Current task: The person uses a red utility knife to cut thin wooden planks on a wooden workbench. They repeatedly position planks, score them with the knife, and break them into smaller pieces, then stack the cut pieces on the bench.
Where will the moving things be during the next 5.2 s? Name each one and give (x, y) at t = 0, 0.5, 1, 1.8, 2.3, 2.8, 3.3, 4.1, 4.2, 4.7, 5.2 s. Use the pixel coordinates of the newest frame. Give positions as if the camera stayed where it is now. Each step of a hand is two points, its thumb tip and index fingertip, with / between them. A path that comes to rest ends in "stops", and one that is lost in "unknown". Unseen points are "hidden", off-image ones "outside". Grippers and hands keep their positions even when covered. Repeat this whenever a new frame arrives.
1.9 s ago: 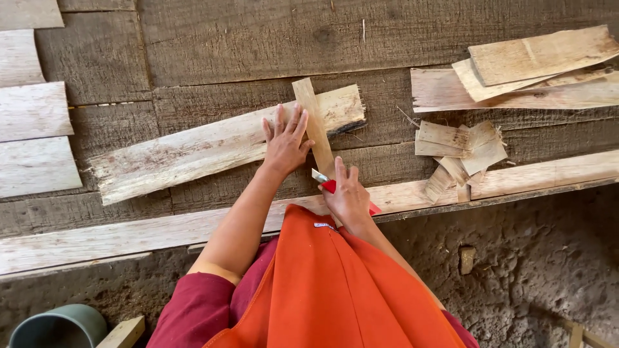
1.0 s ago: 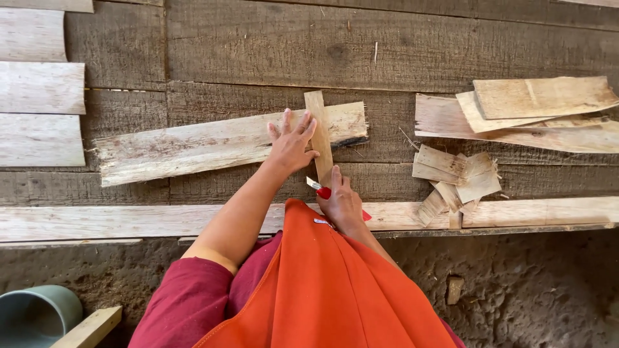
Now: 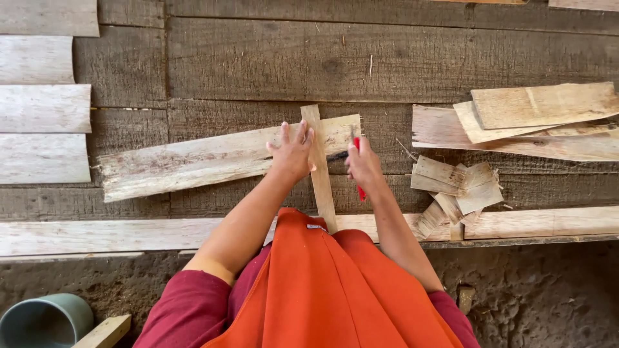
red utility knife: (357, 155) (345, 162) (335, 170) (329, 143) (326, 141) (331, 173) (337, 166) (329, 151) (329, 151) (330, 167) (338, 171)
right hand: (351, 147)/(352, 145) (335, 152)/(339, 153) (320, 172)/(333, 163) (319, 139)/(326, 142) (318, 136)/(323, 140) (324, 173)/(330, 176) (332, 163)/(340, 169) (314, 136)/(322, 140) (315, 137)/(323, 141) (327, 167)/(333, 170) (331, 169)/(339, 174)

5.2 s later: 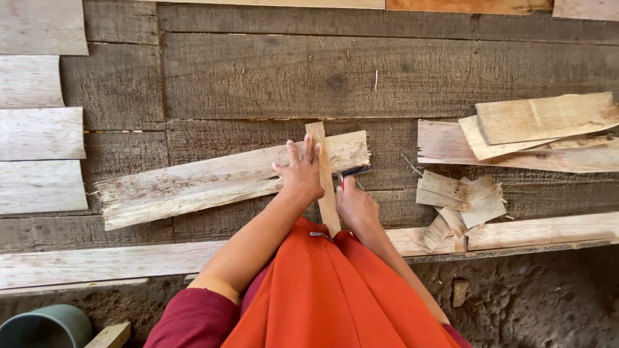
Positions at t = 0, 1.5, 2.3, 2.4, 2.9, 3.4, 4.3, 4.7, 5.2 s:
red utility knife: (344, 189) (338, 190) (337, 171) (336, 171) (338, 192) (333, 157) (339, 186) (355, 181) (342, 174)
narrow wooden straightedge: (324, 179) (324, 170) (323, 172) (323, 172) (322, 171) (323, 173) (326, 174) (347, 170) (350, 187)
long pale veneer plank: (233, 179) (236, 176) (234, 178) (233, 178) (233, 177) (233, 177) (234, 178) (217, 181) (210, 188)
left hand: (317, 190)/(316, 149) (318, 187)/(317, 147) (318, 188)/(317, 148) (318, 189)/(317, 148) (319, 189)/(317, 147) (318, 190)/(316, 148) (317, 187)/(321, 146) (303, 181)/(309, 142) (311, 183)/(322, 163)
right hand: (338, 189)/(345, 192) (335, 191)/(338, 195) (323, 152)/(330, 155) (324, 155)/(331, 158) (338, 195)/(341, 199) (325, 152)/(331, 155) (330, 190)/(340, 189) (340, 194)/(357, 186) (325, 172)/(335, 162)

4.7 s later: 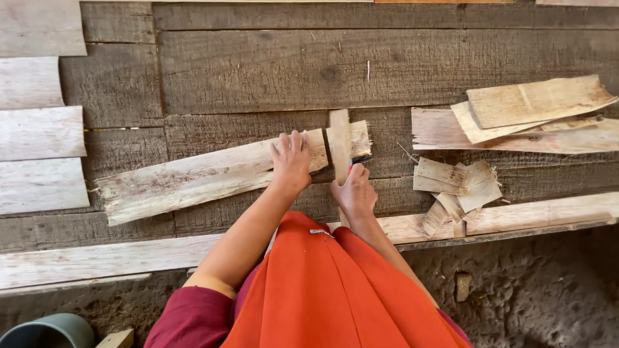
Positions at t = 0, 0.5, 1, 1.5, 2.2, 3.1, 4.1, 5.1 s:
red utility knife: (350, 171) (337, 162) (319, 197) (320, 180) (347, 172) (379, 152) (332, 172) (337, 186)
narrow wooden straightedge: (341, 159) (345, 173) (345, 173) (345, 173) (338, 176) (370, 152) (323, 155) (330, 155)
long pale veneer plank: (215, 176) (208, 183) (284, 83) (303, 135) (308, 121) (252, 155) (249, 170) (253, 169)
left hand: (299, 173)/(304, 135) (307, 174)/(317, 155) (272, 148)/(259, 131) (266, 151)/(263, 142) (285, 128)/(277, 124) (246, 122)/(242, 135) (317, 159)/(305, 134) (327, 166)/(316, 133)
right hand: (336, 184)/(353, 176) (320, 162)/(329, 152) (296, 196)/(311, 186) (307, 175)/(316, 166) (330, 166)/(348, 151) (361, 147)/(381, 136) (330, 177)/(341, 156) (326, 188)/(342, 168)

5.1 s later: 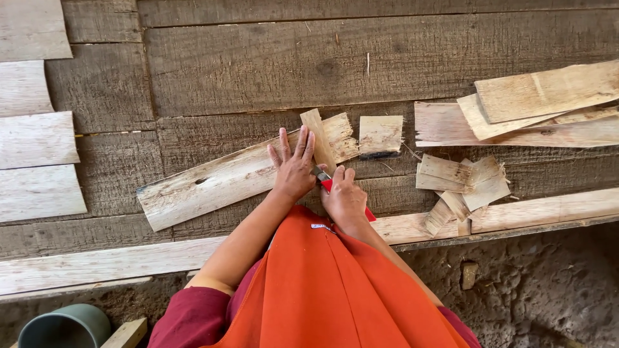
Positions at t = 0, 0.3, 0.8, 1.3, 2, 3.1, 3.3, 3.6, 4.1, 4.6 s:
red utility knife: (335, 189) (335, 189) (335, 189) (336, 184) (367, 155) (330, 141) (327, 140) (337, 161) (340, 166) (339, 174)
right hand: (323, 191)/(341, 170) (324, 191)/(342, 169) (326, 192)/(341, 170) (327, 187)/(338, 180) (362, 148)/(364, 151) (321, 142)/(330, 142) (320, 143)/(328, 143) (320, 140)/(328, 141) (327, 153)/(333, 153) (338, 178)/(342, 180)

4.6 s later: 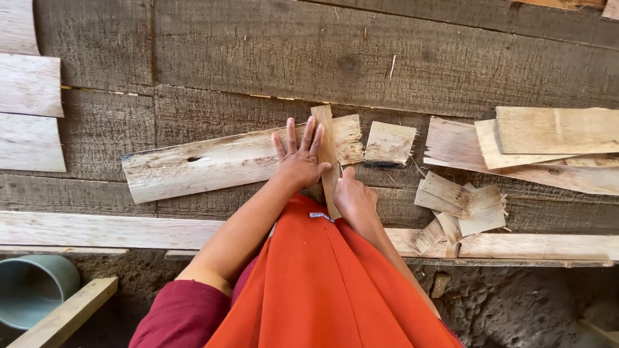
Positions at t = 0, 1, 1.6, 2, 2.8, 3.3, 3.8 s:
red utility knife: (342, 177) (343, 167) (343, 175) (345, 180) (344, 160) (341, 160) (344, 177)
right hand: (340, 181)/(344, 183) (329, 141)/(336, 142) (340, 179)/(345, 182) (344, 184)/(349, 187) (331, 140)/(337, 142) (339, 166)/(344, 170) (341, 175)/(345, 188)

